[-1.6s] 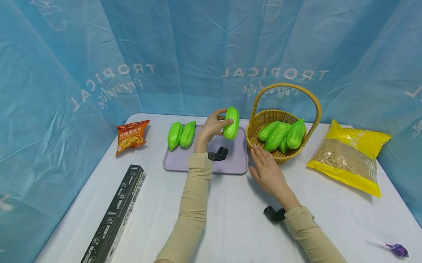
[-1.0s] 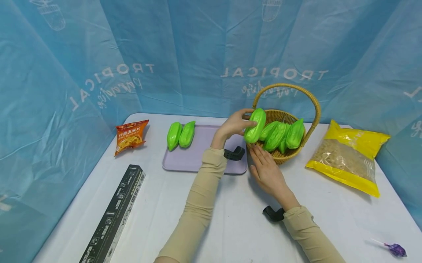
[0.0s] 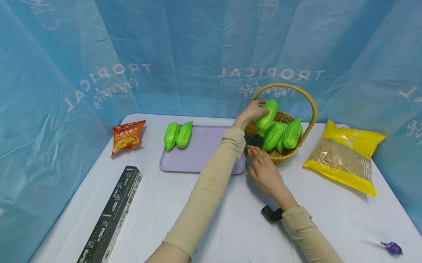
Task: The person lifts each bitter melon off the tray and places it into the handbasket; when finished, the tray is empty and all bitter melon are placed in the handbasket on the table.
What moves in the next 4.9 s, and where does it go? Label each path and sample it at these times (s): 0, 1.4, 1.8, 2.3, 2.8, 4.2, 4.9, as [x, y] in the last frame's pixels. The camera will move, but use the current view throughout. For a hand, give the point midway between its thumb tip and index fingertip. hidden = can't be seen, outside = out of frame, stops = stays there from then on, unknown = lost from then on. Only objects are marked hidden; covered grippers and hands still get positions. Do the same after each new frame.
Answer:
green bitter melon: [267, 115] [256, 124] stops
green bitter melon: [184, 135] [184, 135] [184, 135] [184, 135] [184, 135] [190, 136] [196, 139]
left hand: [263, 107] [264, 104] [247, 102] [225, 105] [205, 111] [189, 123] [192, 127]

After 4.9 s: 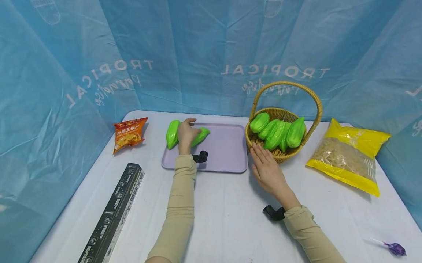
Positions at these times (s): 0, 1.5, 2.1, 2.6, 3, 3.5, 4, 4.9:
green bitter melon: [198, 137] [212, 117] [248, 114] [270, 121] [280, 132] [282, 140] [282, 141] [283, 144]
left hand: [194, 125] [209, 105] [247, 101] [271, 108] [280, 120] [280, 131] [275, 137] [264, 117]

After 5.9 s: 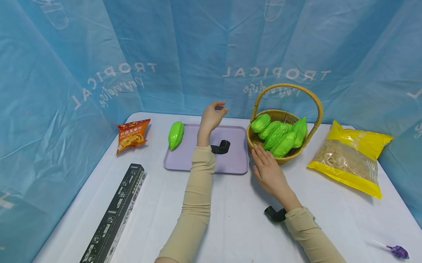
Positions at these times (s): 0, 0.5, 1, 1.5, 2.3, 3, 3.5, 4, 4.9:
green bitter melon: [176, 135] [176, 135] [176, 135] [176, 135] [177, 134] [178, 132] [187, 123] [209, 117] [242, 114]
left hand: [222, 106] [204, 107] [191, 110] [180, 116] [173, 126] [172, 125] [180, 117] [203, 110] [235, 105]

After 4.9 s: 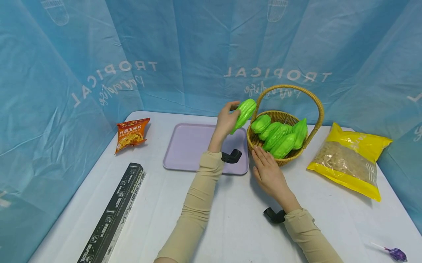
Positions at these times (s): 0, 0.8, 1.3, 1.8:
green bitter melon: [243, 115] [272, 118] [273, 124] [273, 131]
left hand: [236, 105] [265, 106] [270, 117] [269, 123]

